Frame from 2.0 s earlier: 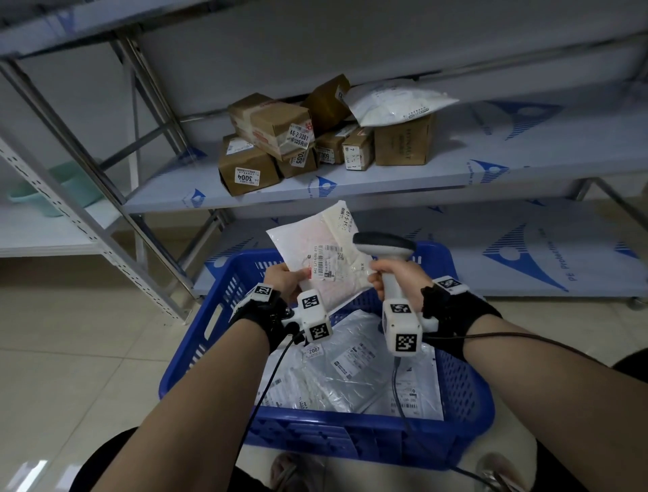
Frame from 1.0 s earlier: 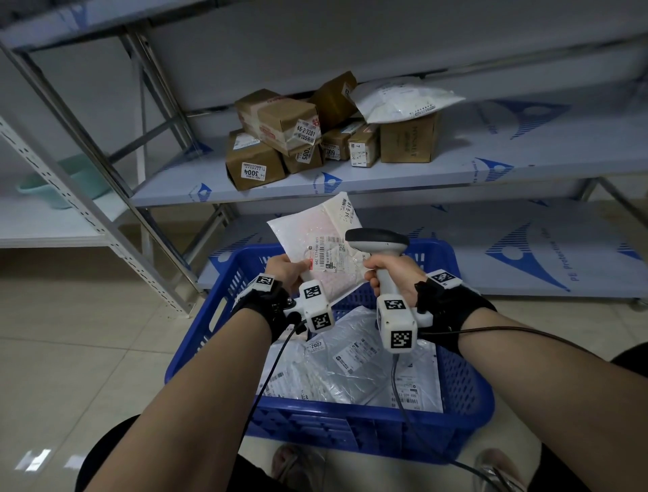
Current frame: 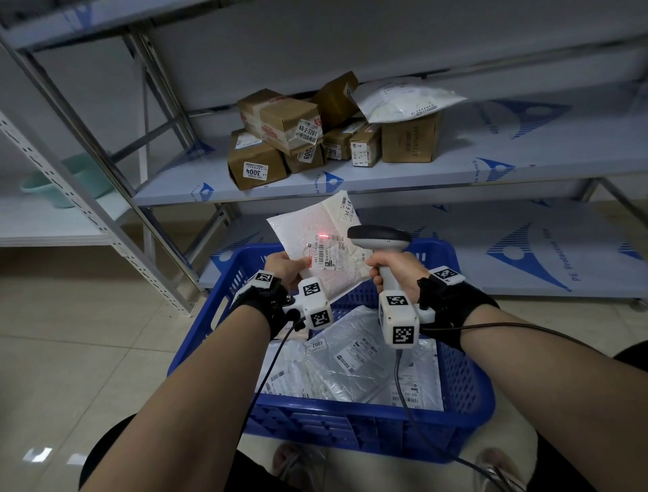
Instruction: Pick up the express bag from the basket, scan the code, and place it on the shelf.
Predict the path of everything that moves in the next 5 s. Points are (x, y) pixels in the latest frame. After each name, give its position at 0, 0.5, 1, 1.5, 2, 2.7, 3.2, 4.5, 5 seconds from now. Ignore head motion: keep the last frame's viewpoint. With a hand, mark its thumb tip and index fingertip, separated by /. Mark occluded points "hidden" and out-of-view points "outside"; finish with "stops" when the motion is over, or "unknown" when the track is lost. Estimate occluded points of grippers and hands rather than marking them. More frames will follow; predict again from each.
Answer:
handheld barcode scanner: (382, 246) (398, 232) (423, 234) (413, 238) (375, 254) (378, 253) (393, 245) (474, 133) (571, 143)
pinkish-white express bag: (319, 246) (347, 293) (357, 279) (345, 260) (326, 253) (327, 252) (326, 247) (365, 75) (501, 111)
left hand: (309, 261)/(305, 263) (331, 275)/(332, 272) (324, 259)/(310, 258) (317, 265)/(313, 268) (307, 260)/(302, 262) (304, 258)/(299, 260) (302, 255)/(298, 254) (344, 74)/(344, 76) (492, 100)/(489, 104)
right hand: (367, 264)/(370, 266) (373, 249)/(379, 252) (401, 252)/(402, 255) (394, 253)/(398, 256) (361, 275)/(363, 279) (365, 273)/(367, 277) (375, 257)/(375, 263) (448, 136)/(446, 150) (541, 129)/(524, 158)

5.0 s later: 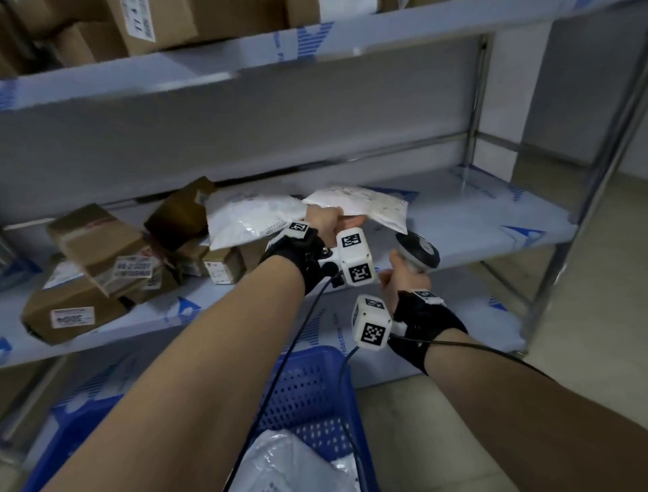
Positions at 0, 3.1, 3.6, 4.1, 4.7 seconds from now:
handheld barcode scanner: (416, 255) (305, 424) (271, 412) (261, 392) (250, 405)
pinkish-white express bag: (359, 206) (383, 230) stops
large white bubble mailer: (283, 465) (240, 488) (179, 428) (183, 437) (176, 432)
left hand: (337, 216)/(338, 216) (206, 482)/(198, 489) (91, 489)/outside (40, 477)/(68, 469) (143, 467)/(135, 471)
right hand: (386, 245)/(382, 267) (289, 440)/(292, 446) (240, 437)/(241, 438) (226, 416)/(239, 397) (221, 433)/(237, 419)

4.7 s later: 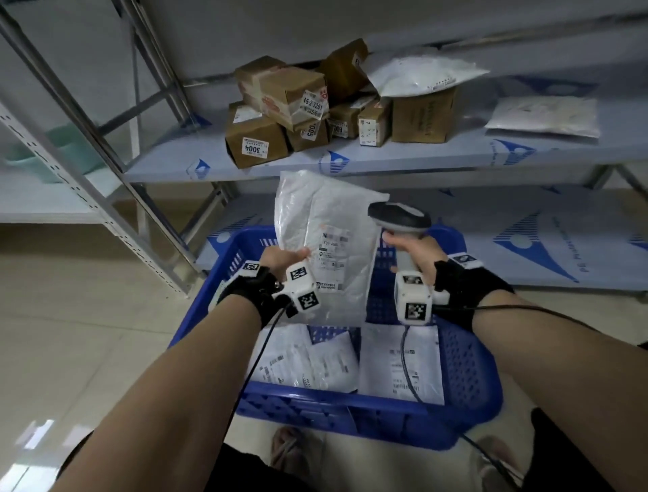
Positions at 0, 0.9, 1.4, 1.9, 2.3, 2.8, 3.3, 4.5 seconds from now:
handheld barcode scanner: (401, 225) (377, 261) (377, 254) (402, 199) (400, 136) (444, 22) (389, 43) (291, 129)
large white bubble mailer: (324, 246) (310, 245) (309, 242) (304, 212) (310, 142) outside (172, 27) (206, 100)
left hand: (313, 251)/(300, 259) (297, 248)/(292, 262) (294, 244)/(285, 257) (275, 209)/(270, 225) (268, 162)/(273, 159) (228, 37)/(231, 44) (148, 53)/(148, 58) (219, 131)/(221, 132)
right hand: (379, 236)/(384, 237) (367, 280)/(368, 284) (365, 273)/(367, 279) (373, 205)/(386, 206) (371, 148)/(377, 151) (406, 43)/(411, 57) (354, 61)/(360, 73) (274, 142)/(281, 149)

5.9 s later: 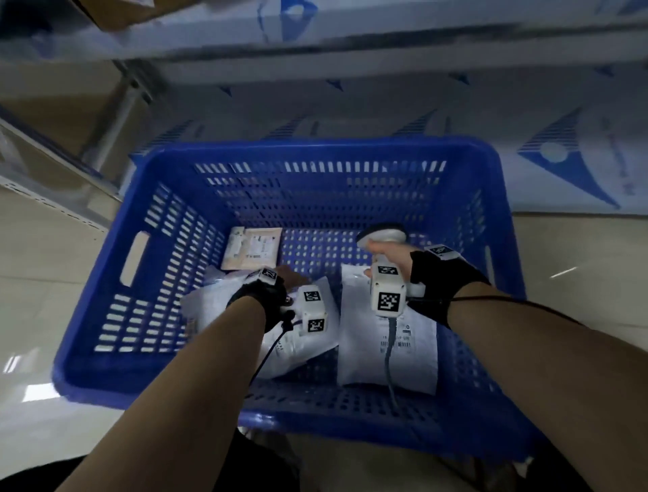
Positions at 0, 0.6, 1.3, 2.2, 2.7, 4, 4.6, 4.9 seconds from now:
handheld barcode scanner: (382, 238) (378, 248) (416, 152) (385, 177) (385, 174) (370, 195) (375, 192) (378, 191)
small white express bag: (307, 330) (317, 312) (305, 202) (285, 170) (282, 168) (269, 152) (265, 145) (267, 145)
left hand: (304, 287)/(293, 283) (303, 294)/(293, 298) (292, 237)/(292, 212) (273, 206)/(263, 209) (270, 202)/(258, 204) (251, 191)/(240, 178) stops
right hand: (361, 245)/(367, 250) (360, 252)/(369, 261) (374, 172)/(372, 168) (357, 211)/(359, 228) (354, 214)/(357, 230) (343, 238)/(346, 251) (347, 234)/(354, 248) (349, 236)/(355, 247)

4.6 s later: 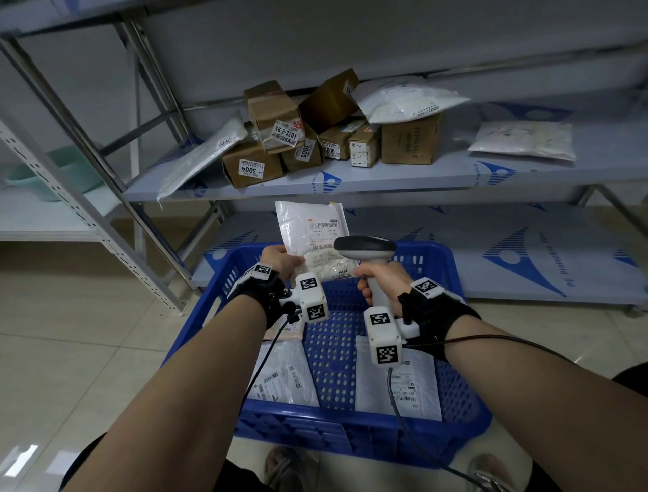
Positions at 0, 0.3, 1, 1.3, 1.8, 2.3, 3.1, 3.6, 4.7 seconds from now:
handheld barcode scanner: (367, 255) (368, 254) (373, 252) (372, 252) (373, 253) (404, 240) (399, 246) (376, 246) (374, 248)
small white express bag: (315, 239) (316, 239) (319, 237) (320, 237) (321, 237) (332, 240) (338, 237) (325, 242) (321, 241)
left hand: (303, 261)/(297, 255) (304, 260)/(298, 255) (306, 257)/(301, 253) (306, 257)/(301, 251) (306, 258)/(302, 253) (300, 251)/(300, 251) (319, 240)/(316, 235) (310, 248)/(307, 245) (306, 247)/(304, 245)
right hand: (355, 275)/(358, 280) (356, 275)/(358, 279) (360, 272)/(362, 277) (361, 273)/(362, 276) (362, 272)/(363, 276) (383, 251)/(383, 251) (379, 257)/(382, 258) (361, 264)/(361, 272) (360, 268)/(361, 273)

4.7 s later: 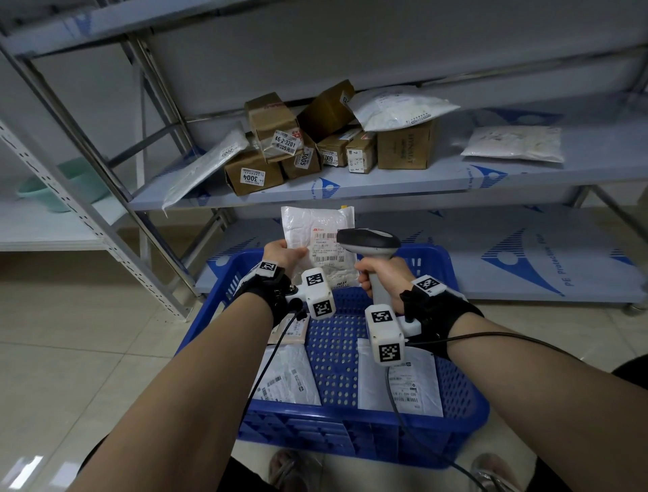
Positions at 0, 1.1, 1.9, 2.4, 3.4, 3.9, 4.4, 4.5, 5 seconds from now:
handheld barcode scanner: (371, 250) (367, 259) (369, 260) (412, 240) (411, 243) (412, 242) (373, 248) (373, 249) (377, 245)
small white express bag: (320, 244) (316, 242) (315, 242) (320, 233) (332, 242) (342, 239) (329, 237) stops
left hand: (306, 251)/(304, 249) (300, 248)/(298, 247) (300, 247)/(298, 246) (297, 252)/(297, 241) (299, 241)/(295, 251) (332, 266)/(331, 260) (319, 265)/(315, 264) stops
right hand: (357, 269)/(358, 274) (356, 281)/(357, 286) (358, 279)/(358, 283) (390, 246)/(390, 253) (389, 250)/(391, 256) (384, 260)/(391, 263) (358, 267)/(358, 272) stops

